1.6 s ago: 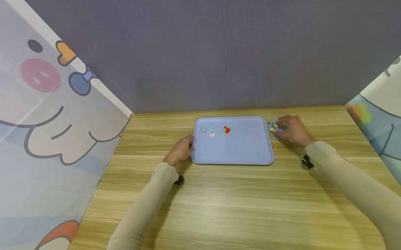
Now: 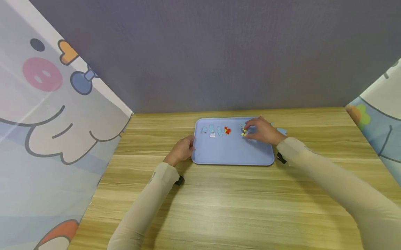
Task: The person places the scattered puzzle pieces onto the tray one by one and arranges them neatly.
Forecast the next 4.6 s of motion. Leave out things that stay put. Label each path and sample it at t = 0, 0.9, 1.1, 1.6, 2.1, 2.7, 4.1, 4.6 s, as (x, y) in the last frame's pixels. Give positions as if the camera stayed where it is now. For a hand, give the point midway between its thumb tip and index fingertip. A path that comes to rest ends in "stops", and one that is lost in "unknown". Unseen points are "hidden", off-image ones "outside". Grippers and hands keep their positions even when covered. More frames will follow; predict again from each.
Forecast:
yellow and blue puzzle piece: (244, 131) (236, 130) stops
right hand: (247, 134) (238, 133) (238, 133) (238, 133) (238, 133) (250, 128) (279, 131) (284, 135)

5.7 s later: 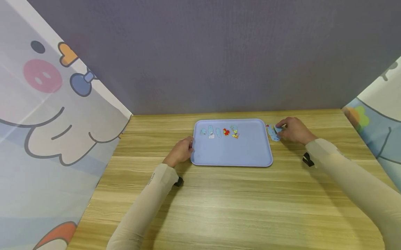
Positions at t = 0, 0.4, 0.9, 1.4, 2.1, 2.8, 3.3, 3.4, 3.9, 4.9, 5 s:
light blue puzzle piece: (278, 129) (271, 125) (262, 127) (252, 131) (245, 132) stops
right hand: (280, 131) (272, 127) (263, 128) (254, 133) (246, 136) (245, 134) (247, 134) (247, 134) (255, 128) (277, 129) (277, 130)

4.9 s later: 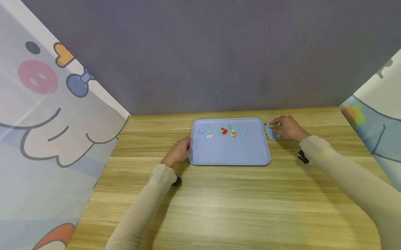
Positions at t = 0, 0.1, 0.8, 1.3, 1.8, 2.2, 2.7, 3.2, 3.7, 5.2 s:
light blue puzzle piece: (274, 137) (274, 137) (274, 135) (274, 134) (274, 135) (273, 135) (273, 136) (274, 136) (274, 135) (255, 131)
right hand: (275, 128) (275, 129) (280, 135) (279, 135) (278, 135) (281, 134) (282, 135) (279, 132) (277, 136) (256, 133)

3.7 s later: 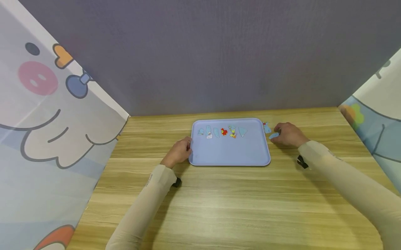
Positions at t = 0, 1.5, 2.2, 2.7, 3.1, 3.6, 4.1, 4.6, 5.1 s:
light blue puzzle piece: (274, 135) (255, 131) stops
right hand: (277, 137) (256, 134) (256, 132) (260, 126) (268, 125) (268, 128) (270, 129) (270, 132) (274, 131)

